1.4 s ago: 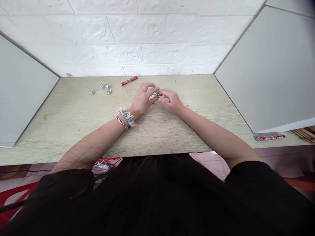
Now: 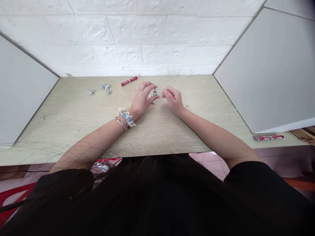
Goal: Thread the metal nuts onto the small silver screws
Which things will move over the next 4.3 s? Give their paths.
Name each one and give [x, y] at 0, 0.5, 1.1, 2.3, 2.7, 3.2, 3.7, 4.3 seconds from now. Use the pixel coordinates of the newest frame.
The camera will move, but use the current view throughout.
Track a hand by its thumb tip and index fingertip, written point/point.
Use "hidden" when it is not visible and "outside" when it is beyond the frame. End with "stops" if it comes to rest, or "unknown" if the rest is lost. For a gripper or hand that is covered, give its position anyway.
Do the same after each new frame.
left hand: [158, 96]/[157, 87] [164, 103]/[166, 99] [156, 94]/[155, 85] [160, 99]/[162, 91] [160, 97]/[162, 91] [159, 97]/[161, 91] stops
right hand: [165, 90]/[163, 97] [156, 105]/[150, 98] [161, 92]/[161, 97] [160, 93]/[156, 98] [155, 95]/[160, 98] [155, 95]/[157, 98] [158, 93]/[155, 96] [157, 95]/[153, 98]

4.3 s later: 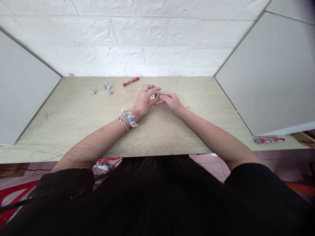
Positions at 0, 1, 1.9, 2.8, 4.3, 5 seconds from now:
small silver screw with nut: [158, 94] [157, 96] hidden hidden [116, 90] [116, 90]
small metal nut: [154, 103] [154, 103] [154, 103] [154, 103] hidden [169, 100]
right hand: [158, 96]/[155, 99] [156, 95]/[155, 99] [155, 98]/[159, 98] [158, 95]/[157, 99] [158, 101]/[157, 94] [164, 104]/[167, 100]

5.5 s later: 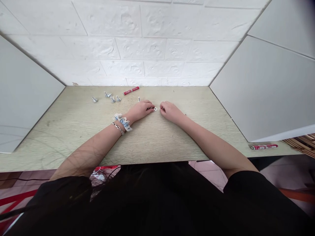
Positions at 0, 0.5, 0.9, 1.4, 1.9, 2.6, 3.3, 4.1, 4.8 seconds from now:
small silver screw: hidden hidden hidden [147, 98] [149, 101] [150, 102] [150, 103] [151, 104] [157, 107]
left hand: [154, 109]/[155, 109] [156, 109]/[157, 105] [156, 109]/[160, 103] [151, 100]/[150, 93] [153, 104]/[153, 98] [153, 105]/[153, 100] [153, 106]/[154, 101] [154, 106]/[155, 102] [160, 115]/[161, 115]
right hand: [162, 109]/[160, 110] [160, 104]/[156, 104] [155, 109]/[150, 111] [155, 111]/[153, 105] [154, 112]/[153, 108] [154, 111]/[153, 109] [155, 112]/[156, 110] [157, 108]/[157, 108] [160, 104]/[156, 104]

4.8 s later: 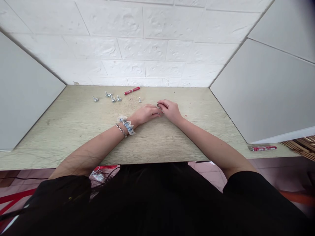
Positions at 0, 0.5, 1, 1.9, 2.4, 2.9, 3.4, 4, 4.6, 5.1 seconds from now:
left hand: [160, 115]/[162, 115] [158, 114]/[160, 115] [157, 112]/[158, 113] [157, 109]/[158, 102] [157, 109]/[157, 102] [156, 109]/[155, 102] [156, 107]/[156, 101] [158, 109]/[158, 107] [158, 110]/[159, 108] [159, 113]/[158, 114]
right hand: [160, 105]/[157, 104] [159, 106]/[153, 106] [160, 107]/[153, 106] [160, 106]/[157, 105] [160, 106]/[158, 100] [161, 108]/[160, 109] [162, 108]/[161, 109] [162, 108]/[162, 109] [162, 108]/[160, 109] [160, 108]/[153, 106]

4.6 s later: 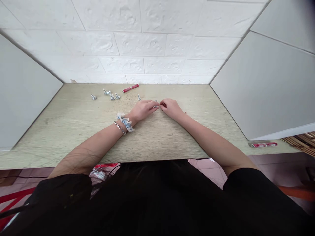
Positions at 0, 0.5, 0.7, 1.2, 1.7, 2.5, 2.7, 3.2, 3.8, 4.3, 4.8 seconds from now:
small metal nut: hidden hidden [161, 109] [161, 109] [161, 109] hidden hidden hidden [156, 103] stops
left hand: [157, 108]/[159, 106] [158, 111]/[158, 111] [158, 110]/[158, 111] [158, 110]/[157, 110] [157, 109]/[157, 109] [156, 104]/[157, 106] [156, 104]/[156, 107] [156, 101]/[155, 105] stops
right hand: [162, 105]/[159, 107] [160, 105]/[152, 103] [160, 102]/[154, 100] [160, 103]/[153, 101] [160, 103]/[153, 102] [158, 104]/[154, 102] [158, 105]/[155, 104] [157, 104]/[156, 103] [156, 105]/[153, 104] [156, 104]/[155, 107] [155, 106]/[156, 112]

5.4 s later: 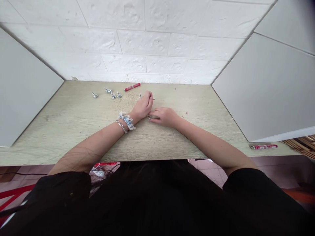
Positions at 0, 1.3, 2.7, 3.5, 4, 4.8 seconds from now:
small metal nut: [149, 118] [157, 103] [158, 103] [158, 104] [159, 103] [157, 100]
left hand: [152, 97]/[153, 99] [154, 98]/[154, 103] [155, 99]/[155, 104] [156, 100]/[157, 102] [159, 105]/[162, 103] [158, 100]/[158, 102]
right hand: [149, 120]/[149, 117] [156, 106]/[154, 104] [157, 103]/[159, 112] [158, 100]/[158, 108] [161, 99]/[160, 110] [158, 103]/[155, 100]

